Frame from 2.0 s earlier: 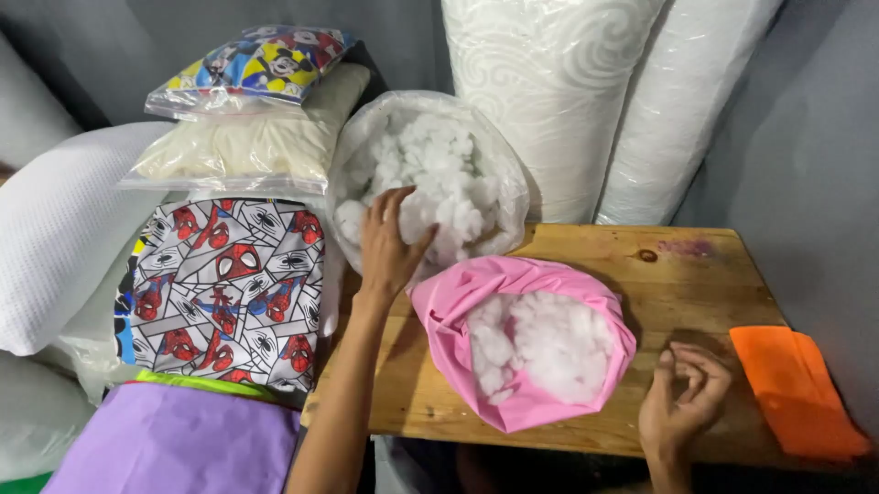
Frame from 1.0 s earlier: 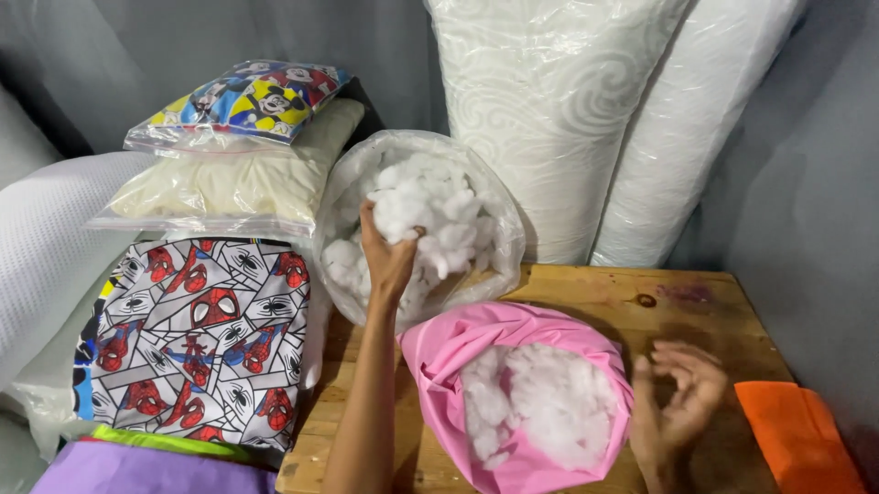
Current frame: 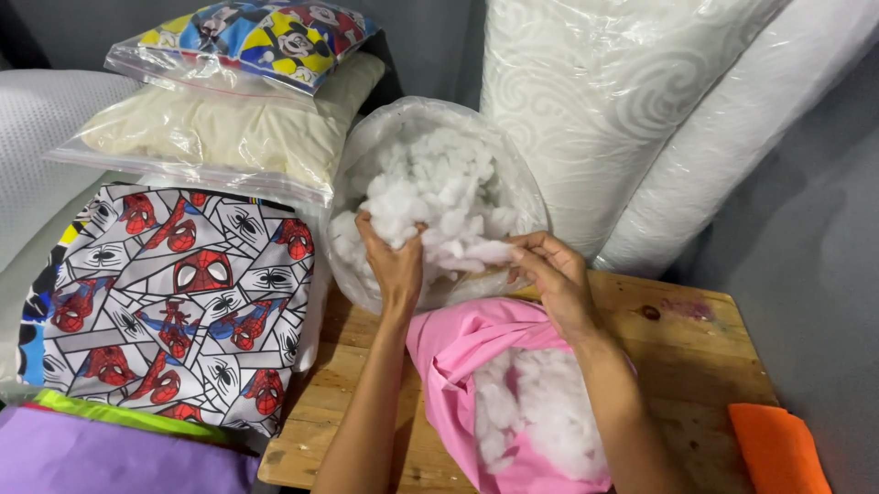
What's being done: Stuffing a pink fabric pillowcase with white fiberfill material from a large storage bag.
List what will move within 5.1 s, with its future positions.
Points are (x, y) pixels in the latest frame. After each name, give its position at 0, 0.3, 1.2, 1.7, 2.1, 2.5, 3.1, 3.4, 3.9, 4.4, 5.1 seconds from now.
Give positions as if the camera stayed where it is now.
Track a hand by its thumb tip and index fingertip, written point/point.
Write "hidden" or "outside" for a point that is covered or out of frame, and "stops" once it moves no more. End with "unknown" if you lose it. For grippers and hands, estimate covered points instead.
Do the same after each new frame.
large clump of white fiberfill: (412, 220) (411, 217) (417, 220) (416, 222) (415, 220) (419, 222) (428, 223) (424, 222) (414, 220) (418, 222) (440, 227)
left hand: (432, 220)/(379, 204) (426, 223)/(375, 208) (435, 225)/(381, 209) (435, 228)/(383, 207) (432, 228)/(381, 209) (437, 229)/(385, 209) (447, 236)/(399, 210) (442, 232)/(392, 208) (431, 226)/(378, 208) (437, 228)/(386, 208) (452, 245)/(411, 210)
right hand: (517, 252)/(514, 246) (580, 281)/(583, 272) (501, 281)/(492, 265) (468, 238)/(467, 232) (550, 313)/(552, 307) (552, 368)/(540, 366) (493, 259)/(503, 229) (488, 253)/(495, 242) (542, 366)/(536, 348) (522, 367)/(515, 364) (492, 242)/(517, 218)

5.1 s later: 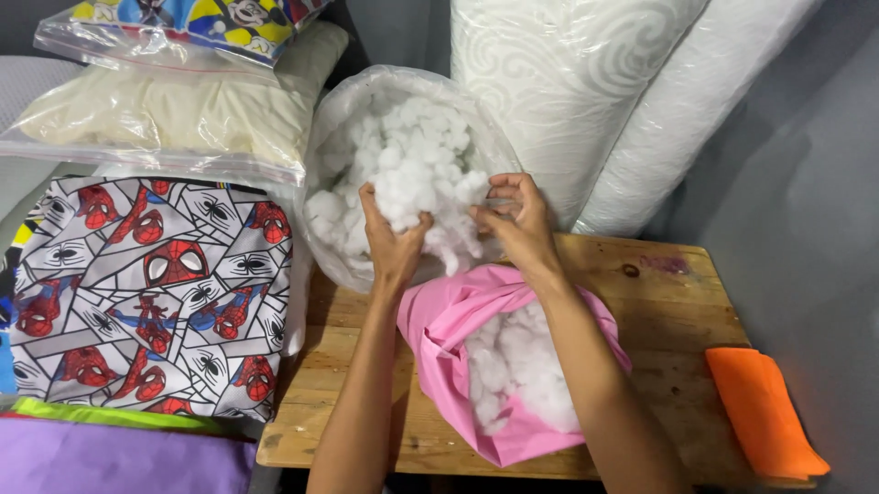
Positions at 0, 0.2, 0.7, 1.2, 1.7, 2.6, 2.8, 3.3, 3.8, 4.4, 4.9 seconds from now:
elongated tuft of white fiberfill: hidden hidden hidden hidden hidden hidden hidden hidden hidden (481, 222) (550, 275)
left hand: (430, 215)/(386, 182) (432, 215)/(388, 182) (419, 203)/(367, 182) (421, 205)/(370, 184) (425, 208)/(374, 184) (425, 213)/(376, 184) (422, 212)/(372, 184) (427, 215)/(379, 187) (433, 225)/(395, 187) (420, 217)/(380, 184) (415, 227)/(379, 189)
right hand: (471, 209)/(494, 182) (472, 204)/(485, 192) (548, 234)/(564, 219) (525, 322)/(507, 323) (525, 339)/(500, 326) (519, 247)/(526, 229) (525, 309)/(530, 295) (540, 320)/(522, 320) (521, 268)/(511, 263) (502, 223)/(511, 208) (575, 280)/(579, 272)

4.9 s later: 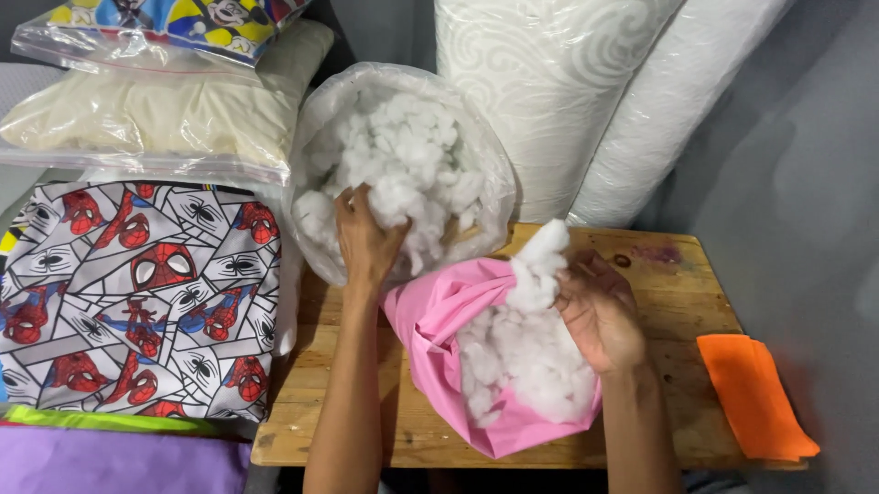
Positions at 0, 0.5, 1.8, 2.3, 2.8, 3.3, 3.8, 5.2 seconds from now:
pink fabric pillowcase: (497, 355) (497, 355) (497, 355) (497, 355) (497, 355) (497, 355) (497, 355) (525, 351)
large clump of white fiberfill: (398, 202) (423, 216) stops
elongated tuft of white fiberfill: (538, 266) (539, 268) (497, 261) (504, 279) (481, 255) (503, 292) (495, 262) hidden
left hand: (406, 223)/(368, 186) (432, 216)/(387, 163) (501, 262)/(528, 245) (530, 285)/(526, 294) (491, 244)/(495, 274) (541, 303)/(536, 313) (533, 275)/(537, 259) (500, 282)/(483, 275)
right hand: (563, 271)/(567, 262) (565, 285)/(567, 271) (515, 330)/(511, 328) (530, 311)/(543, 304) (526, 321)/(521, 314) (547, 316)/(572, 291) (540, 341)/(544, 336) (507, 338)/(507, 304)

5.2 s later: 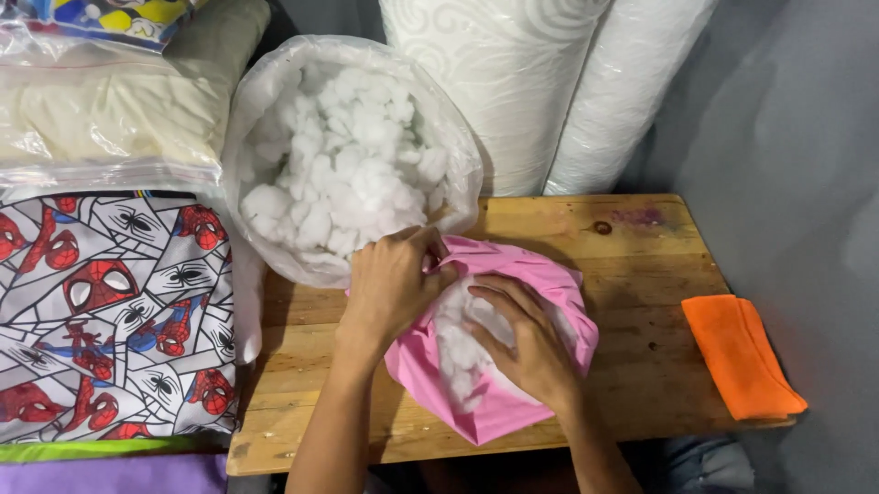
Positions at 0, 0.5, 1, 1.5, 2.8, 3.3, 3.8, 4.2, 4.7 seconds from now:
elongated tuft of white fiberfill: hidden (408, 262) (453, 281) hidden (443, 303) hidden hidden hidden hidden
left hand: (455, 268)/(438, 261) (448, 290)/(446, 267) (464, 307)/(488, 277) (435, 295)/(443, 262) (454, 309)/(475, 304) (470, 323)/(472, 319) (484, 359)/(490, 354) (442, 294)/(431, 275) (423, 287)/(423, 283)
right hand: (468, 326)/(466, 290) (474, 332)/(464, 317) (496, 335)/(507, 323) (461, 301)/(454, 304) (545, 299)/(556, 294) (500, 300)/(490, 297) (488, 342)/(489, 323) (482, 362)/(476, 346) (457, 348)/(452, 334)

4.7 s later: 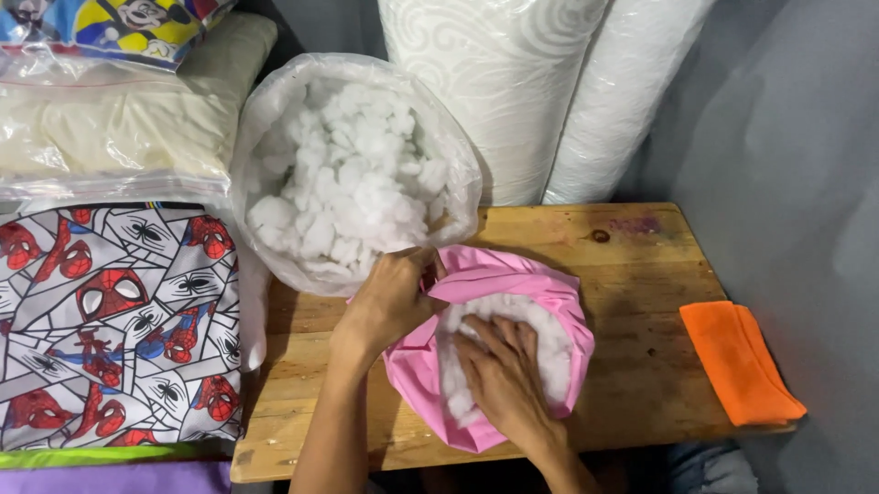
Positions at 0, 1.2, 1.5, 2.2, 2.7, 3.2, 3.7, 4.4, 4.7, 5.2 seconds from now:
pink fabric pillowcase: (486, 346) (468, 352) stops
handful of white fiberfill: hidden (386, 221) (386, 221) (397, 200) (414, 200) (417, 246) (436, 265) (475, 295) (459, 275) (447, 272)
left hand: (426, 292)/(427, 287) (374, 222)/(353, 204) (389, 242)/(381, 181) (364, 233)/(343, 179) (333, 203)/(314, 149) (453, 292)/(432, 196) (466, 304)/(451, 250) (490, 320)/(498, 295) (473, 296)/(479, 276) (469, 288)/(470, 268)
right hand: (460, 351)/(455, 338) (502, 341)/(491, 334) (435, 247)/(423, 219) (405, 208)/(384, 174) (436, 196)/(414, 155) (431, 258)/(435, 225) (520, 301)/(530, 285) (511, 338)/(523, 324) (524, 344)/(547, 300) (510, 345)/(522, 311)

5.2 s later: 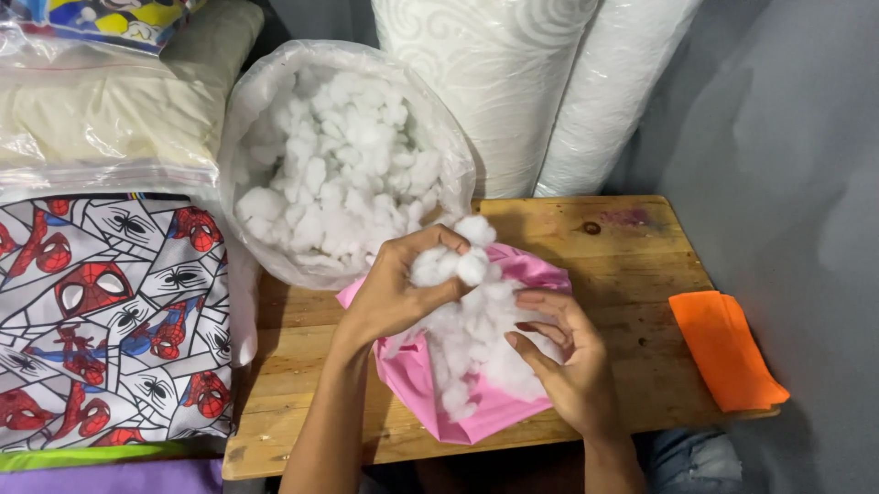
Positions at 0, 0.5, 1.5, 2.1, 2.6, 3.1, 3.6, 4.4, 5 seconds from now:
handful of white fiberfill: (450, 262) (430, 250) (430, 246) (470, 274) (429, 247) (472, 276) (470, 298) (438, 276) (448, 295)
left hand: (472, 278)/(473, 258) (442, 267)/(445, 246) (452, 251)/(442, 240) (484, 292)/(485, 265) (453, 252)/(440, 239) (496, 286)/(508, 273) (492, 314)/(486, 318) (449, 301)/(471, 263) (467, 324)/(493, 274)
right hand: (510, 335)/(523, 301) (490, 350)/(494, 334) (504, 353)/(508, 320) (486, 318)/(512, 301) (489, 333)/(495, 307) (501, 327)/(522, 281) (498, 312)/(499, 306) (543, 317)/(529, 300) (552, 294)/(565, 282)

